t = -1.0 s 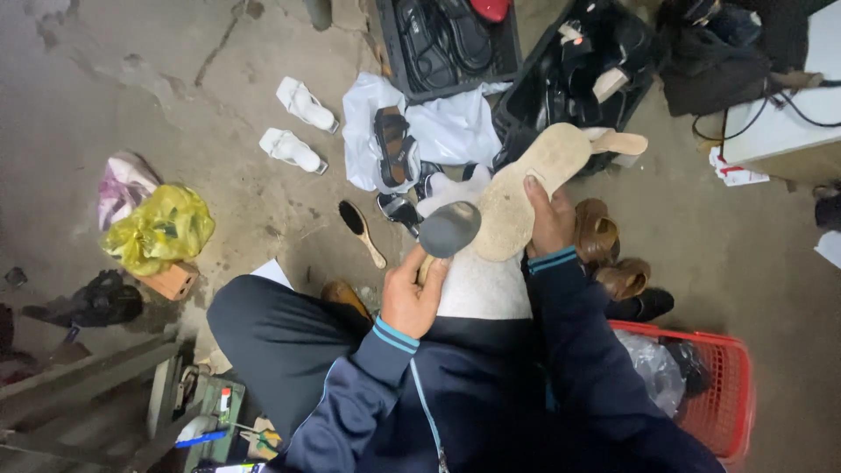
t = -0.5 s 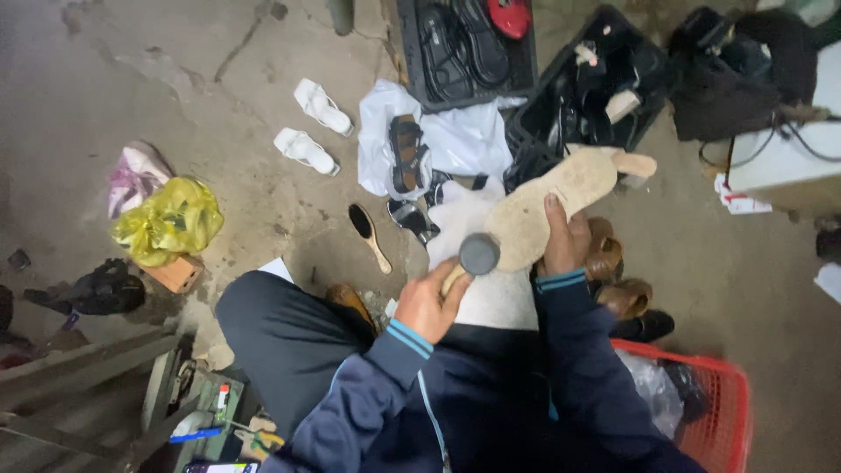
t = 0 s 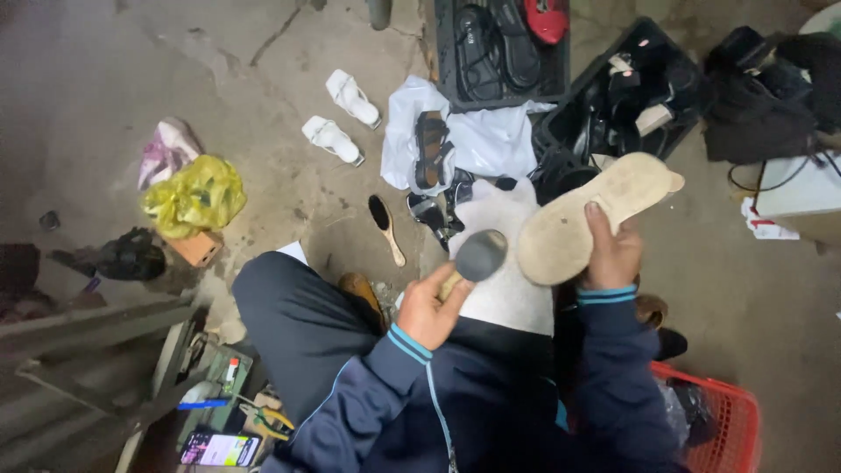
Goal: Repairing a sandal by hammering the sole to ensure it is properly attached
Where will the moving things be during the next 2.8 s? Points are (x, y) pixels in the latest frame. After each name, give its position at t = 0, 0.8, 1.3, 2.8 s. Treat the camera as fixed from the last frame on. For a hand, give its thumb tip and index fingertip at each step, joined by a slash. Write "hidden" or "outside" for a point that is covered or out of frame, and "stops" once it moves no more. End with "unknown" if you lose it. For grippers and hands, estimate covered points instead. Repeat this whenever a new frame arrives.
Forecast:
rubber mallet with wooden handle: (477, 259) (389, 258) (344, 189) (347, 237)
beige sandal: (593, 218) (520, 226) (511, 220) (531, 219)
left hand: (468, 284)/(467, 267) (398, 284)/(392, 272) (372, 218)/(351, 203) (396, 242)/(382, 241)
right hand: (592, 202)/(601, 202) (518, 255)/(557, 209) (498, 257)/(547, 207) (512, 256)/(565, 207)

